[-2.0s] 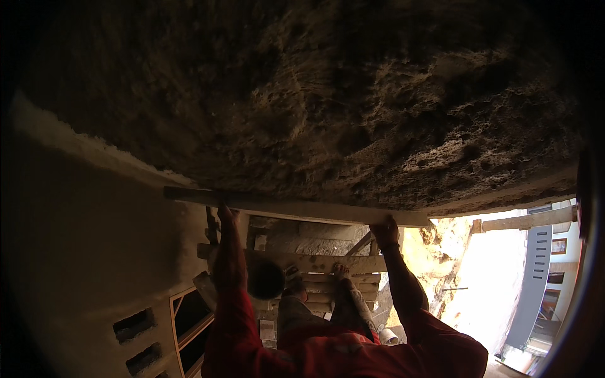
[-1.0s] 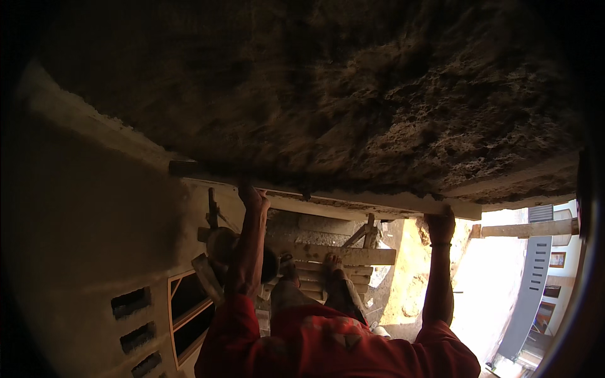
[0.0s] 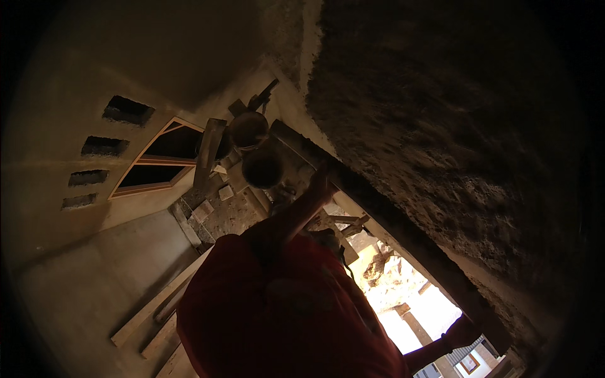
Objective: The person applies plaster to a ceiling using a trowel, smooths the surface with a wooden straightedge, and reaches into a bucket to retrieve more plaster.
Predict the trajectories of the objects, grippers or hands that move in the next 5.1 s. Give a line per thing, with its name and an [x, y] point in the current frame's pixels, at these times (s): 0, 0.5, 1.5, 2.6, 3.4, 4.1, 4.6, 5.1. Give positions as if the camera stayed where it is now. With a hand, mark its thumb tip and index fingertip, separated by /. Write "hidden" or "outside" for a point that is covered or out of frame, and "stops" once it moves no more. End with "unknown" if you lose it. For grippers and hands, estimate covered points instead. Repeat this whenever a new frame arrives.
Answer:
long wooden straightedge: [388, 219] [321, 179] [371, 204] [373, 159] [376, 157] [416, 184] [371, 149] [388, 161]
left hand: [326, 160]/[337, 163] [293, 180]/[291, 181] [319, 148]/[327, 151] [334, 91]/[336, 93] [326, 75]/[323, 72] [370, 101]/[362, 87] [326, 62]/[321, 57] [341, 72]/[337, 68]
right hand: [473, 310]/[483, 312] [339, 202]/[352, 189] [430, 294]/[439, 294] [408, 231]/[410, 232] [418, 229]/[415, 223] [443, 270]/[454, 272] [410, 216]/[410, 213] [423, 237]/[426, 234]

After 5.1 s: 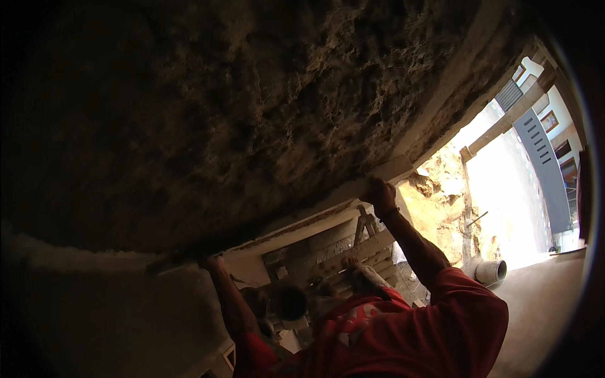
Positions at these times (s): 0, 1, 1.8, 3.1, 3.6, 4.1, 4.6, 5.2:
long wooden straightedge: [284, 220] [284, 199] [283, 184] [302, 280] [280, 302] [281, 305] [280, 326] [299, 274]
left hand: [200, 243]/[198, 240] [176, 239]/[177, 236] [170, 235]/[179, 221] [275, 316]/[280, 306] [292, 314]/[290, 297] [286, 309]/[293, 298] [284, 317]/[271, 313] [292, 293]/[292, 283]
right hand: [368, 188]/[368, 179] [395, 156]/[400, 142] [467, 116]/[472, 96] [439, 102]/[433, 86] [276, 324]/[265, 310] [282, 327]/[268, 318] [286, 324]/[273, 316] [305, 320]/[272, 293]

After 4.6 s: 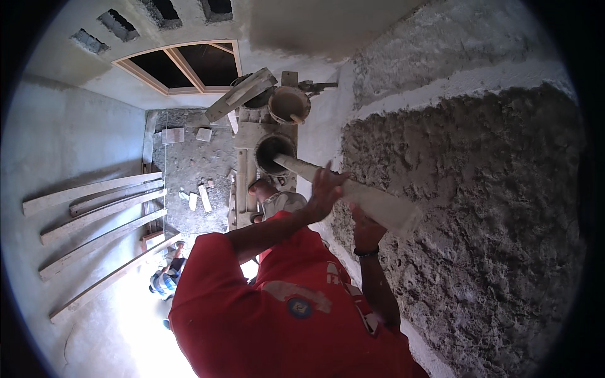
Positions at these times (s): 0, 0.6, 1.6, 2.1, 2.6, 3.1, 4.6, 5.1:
long wooden straightedge: [333, 183] [387, 240] [408, 228] [419, 254] [473, 260] [479, 262] [563, 272] [556, 269]
left hand: [337, 189]/[340, 173] [316, 177]/[322, 179] [411, 159]/[408, 152] [435, 162]/[431, 156] [511, 112]/[504, 103] [504, 154]/[498, 141] unknown
right hand: [351, 206]/[365, 198] [450, 309]/[470, 298] [383, 322]/[388, 328] [382, 332]/[394, 340] [426, 332]/[436, 341] [415, 359]/[424, 366] outside outside

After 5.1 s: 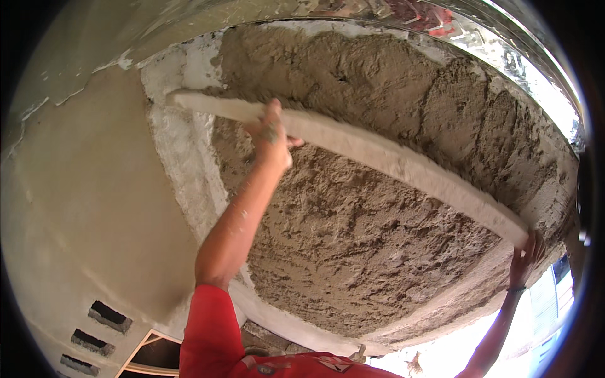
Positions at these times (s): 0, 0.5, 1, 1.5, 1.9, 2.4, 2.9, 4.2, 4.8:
long wooden straightedge: [364, 146] [389, 72] [373, 127] [410, 86] [427, 56] [428, 123] [397, 191] [332, 306] [296, 341]
left hand: [274, 103]/[275, 110] [243, 30]/[243, 39] [278, 85]/[278, 96] [255, 47]/[254, 55] [238, 27]/[242, 32] [240, 64]/[241, 72] [258, 137]/[256, 138] [271, 300]/[280, 296] [276, 349]/[277, 344]
right hand: [521, 240]/[535, 226] [540, 185]/[554, 165] [537, 224]/[549, 207] [553, 184]/[564, 166] [552, 150]/[562, 128] [537, 201]/[550, 183] [515, 246]/[524, 235] [497, 295]/[494, 267] [389, 308]/[344, 304]

